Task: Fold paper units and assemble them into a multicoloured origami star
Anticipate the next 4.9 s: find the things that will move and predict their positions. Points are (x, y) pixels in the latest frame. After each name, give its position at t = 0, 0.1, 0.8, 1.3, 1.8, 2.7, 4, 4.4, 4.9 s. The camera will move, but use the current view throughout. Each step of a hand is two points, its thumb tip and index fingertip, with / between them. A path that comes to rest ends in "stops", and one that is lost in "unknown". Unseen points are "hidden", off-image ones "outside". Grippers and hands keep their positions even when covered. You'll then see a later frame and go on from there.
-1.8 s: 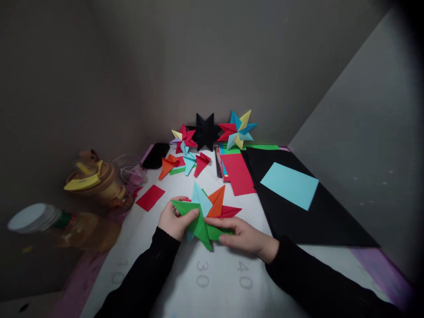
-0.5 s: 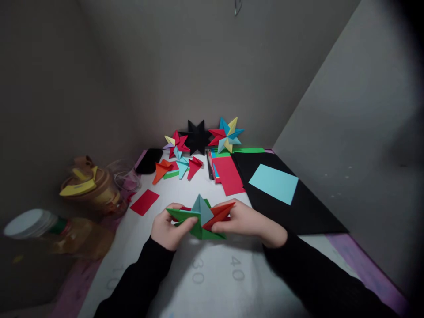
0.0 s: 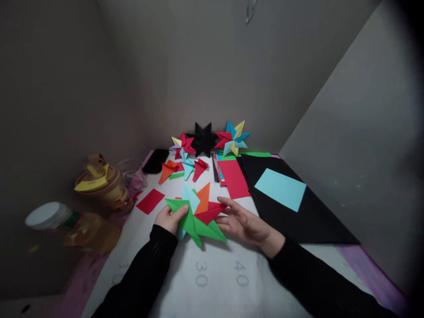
partly assembled multicoloured origami star: (195, 216) (194, 215) (204, 219) (205, 219) (204, 220) (204, 221) (202, 223) stops
left hand: (189, 205)/(185, 203) (188, 205)/(184, 203) (199, 212)/(192, 208) (200, 212)/(193, 209) (200, 213)/(193, 209) (188, 211)/(189, 211) (188, 220)/(189, 212) (189, 218)/(188, 215) (188, 225)/(186, 212)
right hand: (244, 214)/(219, 193) (240, 221)/(217, 197) (220, 246)/(205, 221) (221, 242)/(205, 221) (218, 244)/(204, 223) (224, 242)/(203, 220) (224, 245)/(201, 223) (223, 248)/(200, 224) (224, 249)/(200, 227)

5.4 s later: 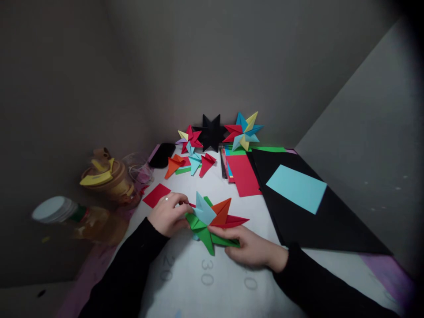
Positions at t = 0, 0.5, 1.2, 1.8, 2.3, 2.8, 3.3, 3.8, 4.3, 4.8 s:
partly assembled multicoloured origami star: (207, 226) (206, 228) (208, 226) (207, 228) (209, 223) (209, 222) (208, 226) (208, 225) (212, 217) (214, 219)
left hand: (190, 219)/(192, 211) (194, 224)/(184, 214) (189, 218)/(198, 211) (193, 223)/(192, 221) (188, 210)/(191, 210) (191, 209)/(190, 212) (194, 207)/(191, 212) (194, 207)/(193, 209) (185, 197)/(182, 199) (188, 198)/(184, 199)
right hand: (231, 250)/(206, 228) (231, 253)/(205, 230) (232, 251)/(207, 227) (232, 251)/(206, 228) (231, 247)/(209, 224) (228, 249)/(209, 224) (228, 251)/(206, 226) (227, 251)/(207, 224) (229, 246)/(212, 217) (229, 250)/(214, 219)

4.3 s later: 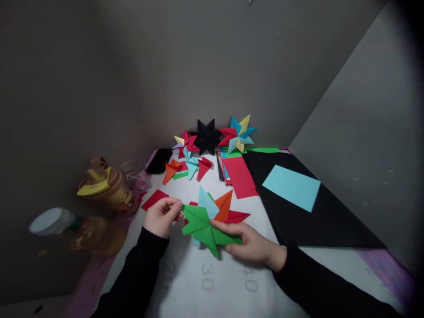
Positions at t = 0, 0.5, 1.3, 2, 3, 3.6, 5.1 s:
partly assembled multicoloured origami star: (210, 221) (212, 222) (210, 222) (204, 219) (208, 237) (211, 220) (222, 204)
left hand: (183, 202)/(180, 205) (185, 204)/(182, 205) (206, 218)/(201, 214) (201, 215)/(198, 213) (209, 239)/(206, 230) (208, 220)/(197, 204) (178, 159)/(168, 150)
right hand: (228, 250)/(210, 221) (229, 253)/(212, 223) (228, 250)/(210, 223) (223, 239)/(211, 217) (241, 263)/(208, 237) (235, 245)/(214, 215) (233, 223)/(222, 201)

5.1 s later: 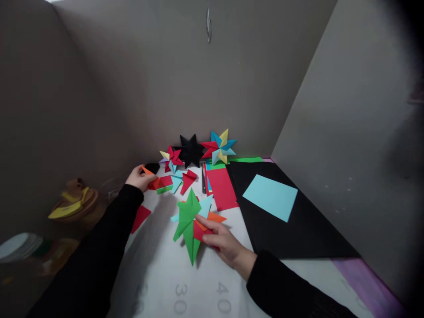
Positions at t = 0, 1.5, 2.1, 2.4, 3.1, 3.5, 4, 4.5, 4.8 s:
partly assembled multicoloured origami star: (195, 220) (190, 228) (188, 230) (188, 233) (187, 234) (187, 236) (185, 239) stops
orange folded paper unit: (152, 179) (165, 233) (172, 235) (175, 236) (177, 238) (176, 240) (175, 243) stops
left hand: (158, 176)/(149, 167) (163, 220)/(160, 216) (167, 221)/(163, 218) (171, 222)/(167, 219) (171, 222)/(166, 218) (170, 226)/(170, 224) (173, 225)/(169, 230) stops
right hand: (202, 239)/(196, 217) (200, 250)/(193, 225) (199, 254)/(191, 228) (199, 256)/(190, 231) (199, 257)/(190, 233) (198, 258)/(189, 233) (198, 262)/(187, 237) stops

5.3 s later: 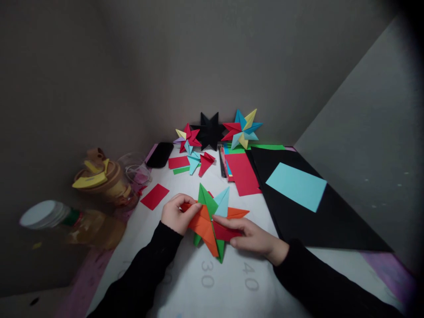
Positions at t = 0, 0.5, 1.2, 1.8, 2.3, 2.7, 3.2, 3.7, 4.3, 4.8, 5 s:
orange folded paper unit: (202, 223) (202, 224) (202, 223) (204, 218) (203, 220) (203, 220) (204, 216) (201, 219) (205, 215) stops
left hand: (199, 203)/(195, 207) (199, 203)/(195, 208) (200, 203)/(192, 197) (206, 208)/(195, 192) (207, 208)/(195, 195) (206, 209)/(196, 197) (203, 205)/(195, 193) (206, 208)/(200, 208) (196, 203)/(190, 188) (192, 206)/(199, 207) (194, 209)/(201, 208)
right hand: (229, 245)/(214, 219) (228, 245)/(213, 218) (223, 242)/(210, 221) (226, 242)/(212, 218) (227, 234)/(214, 222) (227, 245)/(211, 220) (225, 240)/(213, 216) (226, 246)/(210, 219) (223, 239)/(213, 214) stops

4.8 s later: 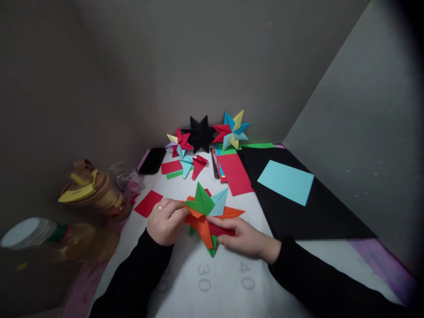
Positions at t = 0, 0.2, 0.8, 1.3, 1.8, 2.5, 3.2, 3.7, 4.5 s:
left hand: (185, 211)/(192, 212) (187, 214)/(194, 212) (187, 209)/(189, 202) (185, 201)/(181, 211) (189, 204)/(184, 216) (191, 208)/(174, 187) (201, 216)/(193, 207) (190, 212)/(186, 199) (186, 211)/(192, 214)
right hand: (218, 241)/(205, 217) (218, 242)/(205, 216) (217, 242)/(205, 218) (219, 242)/(207, 219) (220, 247)/(205, 223) (218, 243)/(207, 217) (217, 252)/(203, 224) (218, 243)/(205, 217) (218, 243)/(204, 217)

